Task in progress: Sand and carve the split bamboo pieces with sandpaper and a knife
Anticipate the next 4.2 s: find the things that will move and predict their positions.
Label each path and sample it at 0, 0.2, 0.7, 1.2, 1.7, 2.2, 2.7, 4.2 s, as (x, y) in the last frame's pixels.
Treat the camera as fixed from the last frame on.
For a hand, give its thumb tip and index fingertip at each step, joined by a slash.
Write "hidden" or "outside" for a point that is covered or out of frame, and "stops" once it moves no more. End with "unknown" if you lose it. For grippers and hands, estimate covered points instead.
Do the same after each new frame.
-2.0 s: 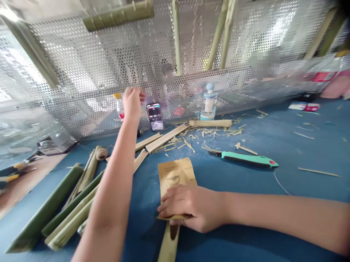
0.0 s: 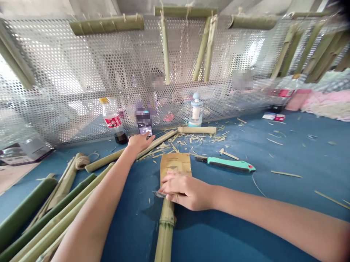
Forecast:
tan sandpaper sheet: (175, 171) (177, 165) (176, 172) (173, 178) (174, 182) (177, 173) (175, 182) (175, 179)
pale shaved bamboo tube with notch: (167, 222) (169, 211) (168, 222) (168, 228) (168, 232) (169, 224) (167, 233) (167, 229)
left hand: (151, 140)/(147, 136) (151, 140)/(147, 136) (150, 137)/(145, 131) (146, 131)/(144, 125) (143, 127)/(138, 120) (145, 130)/(142, 126) (144, 130)/(141, 127) (144, 128)/(139, 120)
right hand: (168, 196)/(160, 196) (169, 195)/(162, 195) (169, 199)/(161, 200) (165, 210)/(163, 215) (169, 220)/(163, 223) (169, 199)/(163, 201) (170, 211)/(162, 213) (169, 216)/(160, 215)

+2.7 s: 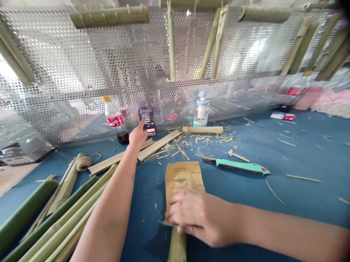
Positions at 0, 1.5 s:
left hand: (148, 129)/(144, 126) (148, 127)/(143, 119)

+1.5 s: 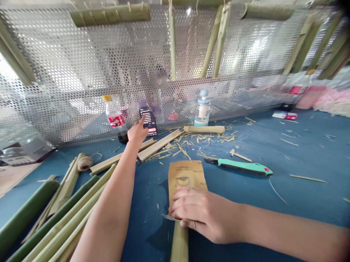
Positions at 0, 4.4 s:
tan sandpaper sheet: (187, 184) (179, 181)
pale shaved bamboo tube with notch: (180, 242) (178, 231)
left hand: (149, 127)/(144, 119) outside
right hand: (183, 228)/(172, 226) (174, 210)/(167, 211)

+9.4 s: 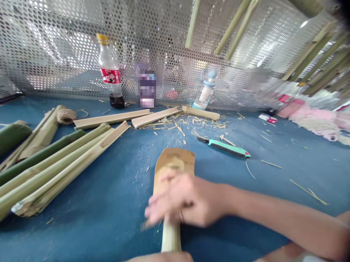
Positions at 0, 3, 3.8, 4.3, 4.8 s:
tan sandpaper sheet: (172, 176) (177, 157) (163, 181) (213, 123) (217, 124)
pale shaved bamboo tube with notch: hidden hidden hidden (158, 211) (166, 200)
right hand: (165, 208)/(154, 211) (167, 186)/(159, 184) (154, 204)/(144, 205) (195, 144)/(189, 139) (222, 133)/(222, 135)

